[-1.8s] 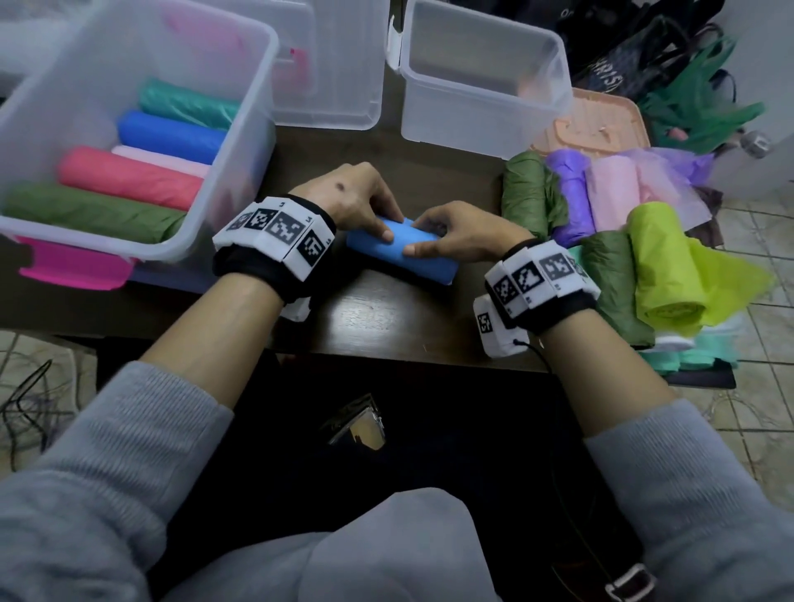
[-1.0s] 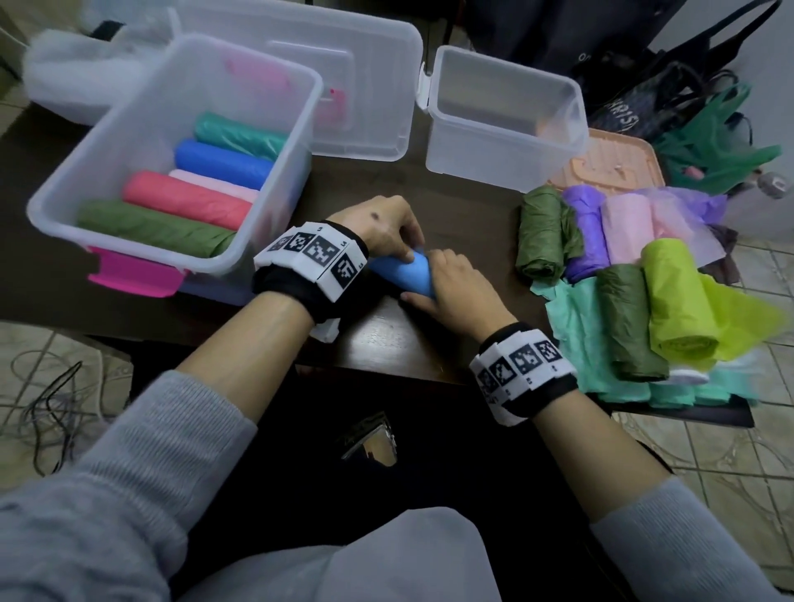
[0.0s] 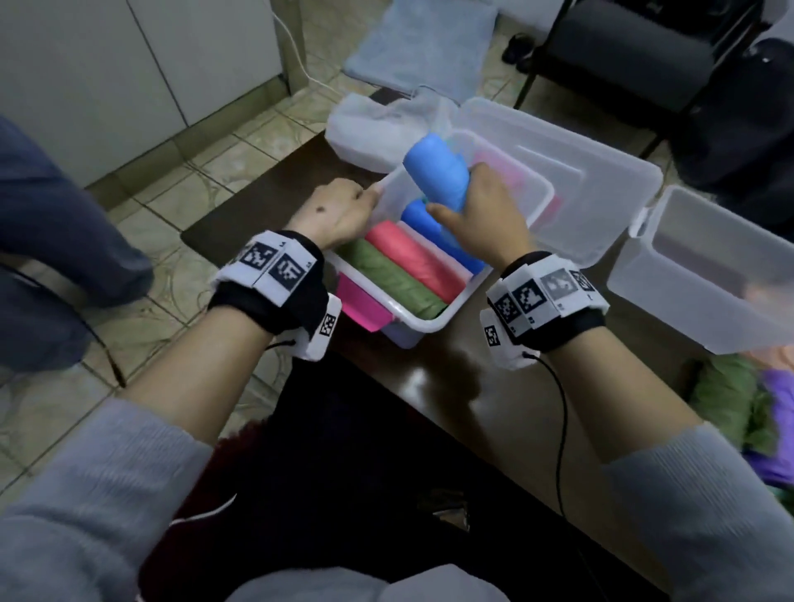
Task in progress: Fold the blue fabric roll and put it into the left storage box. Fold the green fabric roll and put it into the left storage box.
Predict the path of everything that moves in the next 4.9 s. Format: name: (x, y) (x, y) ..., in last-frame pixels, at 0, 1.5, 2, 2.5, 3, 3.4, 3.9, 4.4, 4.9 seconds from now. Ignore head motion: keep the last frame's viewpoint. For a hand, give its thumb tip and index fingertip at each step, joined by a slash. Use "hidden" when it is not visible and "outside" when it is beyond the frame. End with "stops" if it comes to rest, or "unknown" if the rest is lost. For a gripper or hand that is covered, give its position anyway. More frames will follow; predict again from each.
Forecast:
light blue fabric roll: (442, 176) (467, 288) stops
dark green fabric roll: (732, 403) (732, 403) (732, 403) (732, 403) (732, 403) (723, 394) (713, 383) (625, 362) (595, 395)
clear storage box with pink latches: (428, 236) (424, 233) (429, 243) (423, 249) (408, 242) stops
left hand: (378, 188)/(361, 223) (360, 196)/(352, 234) (357, 201)/(349, 243) (354, 205)/(346, 241) (510, 217)/(498, 185) (634, 404)/(618, 368) (587, 402)/(585, 348) (559, 356)/(570, 305) (613, 356)/(592, 352)
right hand: (427, 202)/(464, 186) (482, 183)/(505, 141) (497, 238)/(488, 234) (494, 242)/(487, 241) (550, 255)/(528, 256) (749, 390)/(760, 374) (708, 393)/(743, 393) (646, 409)/(659, 363) (585, 426)/(609, 383)

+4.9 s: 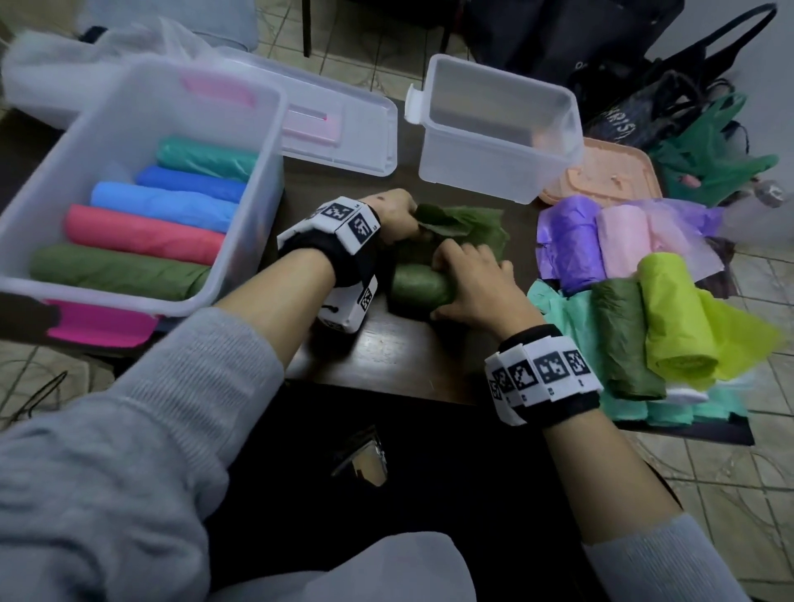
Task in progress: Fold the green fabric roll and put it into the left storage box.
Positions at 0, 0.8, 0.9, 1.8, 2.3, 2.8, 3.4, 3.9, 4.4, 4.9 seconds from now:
dark green fabric roll: (434, 281) (414, 306) (415, 307) (407, 312) (411, 299) (425, 280) (416, 262) (414, 267) (410, 272) (411, 261)
left hand: (431, 237)/(417, 242) (417, 151)/(413, 149) (422, 139)/(421, 135) (429, 275)/(443, 233) (427, 244)/(426, 240) (402, 297)/(408, 250) (401, 274)/(413, 251) (392, 289)/(412, 251) (404, 287)/(413, 262) (405, 272)/(411, 244)
right hand: (430, 311)/(437, 263) (419, 326)/(400, 281) (417, 325)/(402, 281) (408, 341)/(409, 296) (405, 324)/(421, 288) (412, 275)/(424, 265) (411, 268)/(425, 252) (407, 289)/(409, 273) (407, 308)/(424, 265) (405, 280)/(418, 248)

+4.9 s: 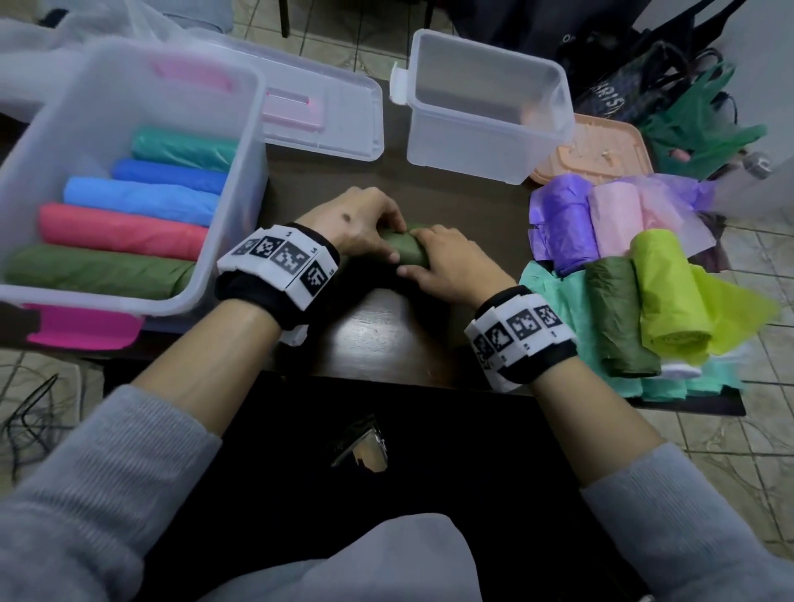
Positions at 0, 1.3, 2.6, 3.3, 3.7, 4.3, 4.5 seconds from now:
dark green fabric roll: (403, 248) (363, 204) (155, 161) stops
clear storage box with pink latches: (136, 190) (136, 190) (153, 186) (133, 190) (157, 185) (142, 190) (142, 190)
left hand: (398, 259)/(403, 230) (340, 125)/(329, 99) outside outside outside (337, 141)/(324, 99) (483, 285)/(446, 235)
right hand: (399, 267)/(410, 234) (330, 178)/(352, 200) (115, 166)/(169, 149) (154, 41)/outside (248, 112)/(264, 105) (464, 194)/(471, 160) (579, 244)/(608, 219)

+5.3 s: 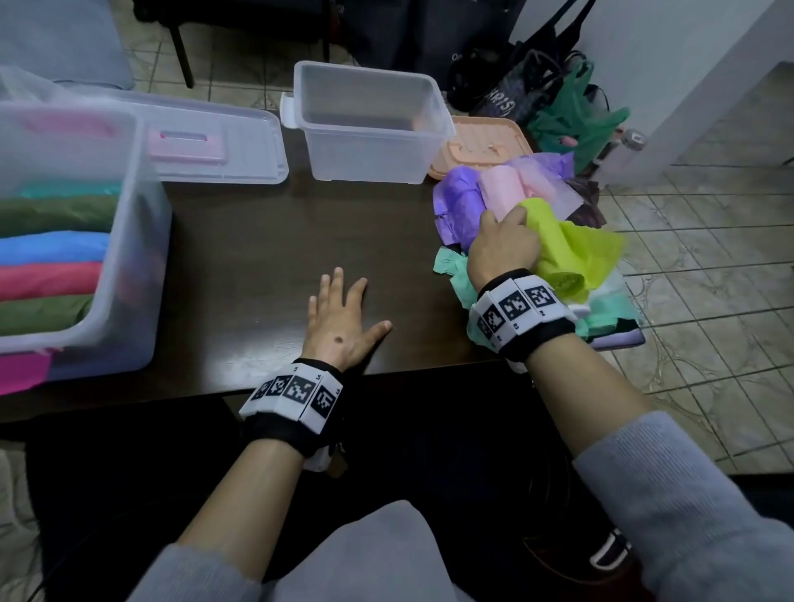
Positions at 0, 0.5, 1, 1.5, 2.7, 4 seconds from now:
dark green fabric roll: hidden hidden hidden hidden (298, 293) (295, 326)
left hand: (389, 319)/(361, 273) (389, 319)/(363, 272) (357, 298)/(345, 271) (282, 276)/(280, 256) (291, 258)/(284, 243) (304, 289)/(315, 255)
right hand: (488, 243)/(495, 225) (480, 230)/(489, 218) (426, 214)/(428, 204) (320, 217)/(323, 208) (317, 313)/(296, 270) (305, 349)/(280, 315)

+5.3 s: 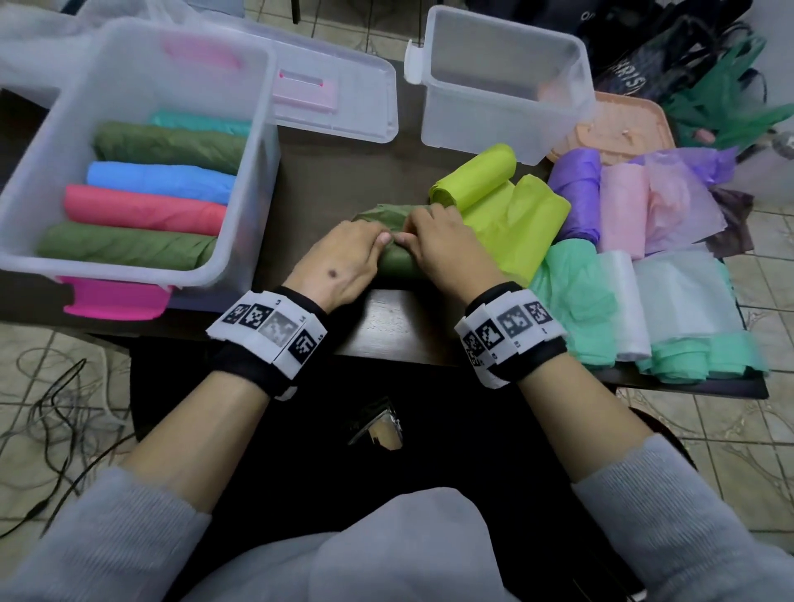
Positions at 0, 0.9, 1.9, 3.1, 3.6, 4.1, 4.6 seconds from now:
dark green fabric roll: (395, 251) (390, 252) (387, 220) (165, 77) (161, 85) (199, 112) (199, 112)
clear storage box with pink latches: (149, 165) (149, 165) (149, 165) (167, 163) (164, 160) (182, 166) (187, 170)
left hand: (385, 231)/(386, 246) (373, 211)/(362, 241) (357, 75)/(355, 114) (81, 37)/(87, 26) (93, 24)/(94, 24) (113, 47)/(99, 42) (114, 33)/(68, 13)
right hand: (397, 231)/(412, 228) (369, 277)/(396, 236) (353, 177)/(374, 213) (151, 88)/(195, 50) (135, 48)/(183, 63) (273, 94)/(283, 118) (281, 102)/(286, 128)

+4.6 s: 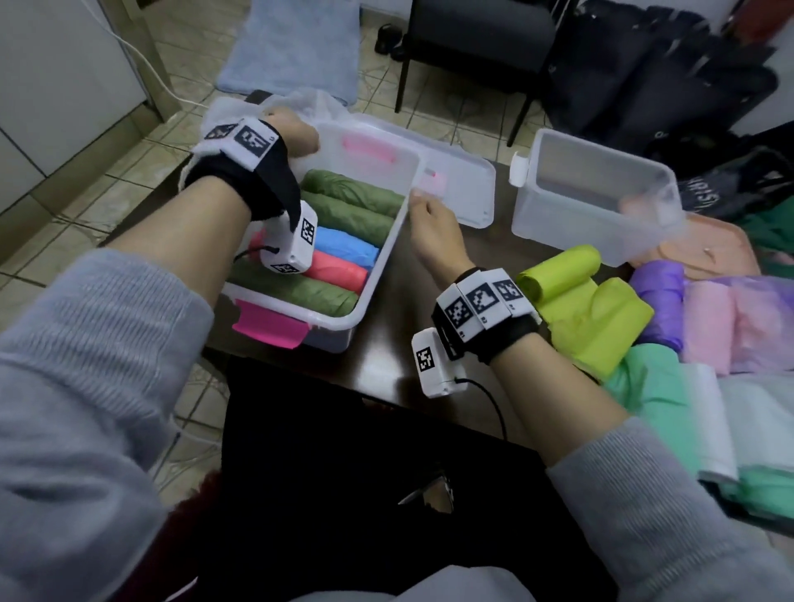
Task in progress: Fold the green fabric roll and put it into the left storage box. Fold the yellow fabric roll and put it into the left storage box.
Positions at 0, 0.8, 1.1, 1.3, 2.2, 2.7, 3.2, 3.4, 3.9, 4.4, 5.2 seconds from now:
yellow fabric roll: (560, 273) (563, 274) (540, 275) (517, 292) (498, 379) (486, 380) (475, 387) (477, 385) (488, 370) (492, 362) (487, 341)
left hand: (305, 130)/(275, 113) (490, 313)/(462, 274) (481, 330)/(458, 283) (466, 330)/(455, 282) (493, 159)/(464, 142) (500, 315)/(500, 276) (498, 321)/(501, 278) (497, 320)/(501, 275) (497, 307)/(506, 305) (484, 381)/(484, 340) (480, 342)/(478, 308)
right hand: (418, 193)/(411, 210) (557, 247)/(565, 280) (520, 281)/(555, 267) (516, 313)/(526, 275) (504, 387)/(483, 348) (508, 393)/(480, 358) (481, 420)/(466, 369) (478, 419)/(468, 360) (479, 377)/(474, 347) (483, 355)/(492, 338) (509, 335)/(499, 318)

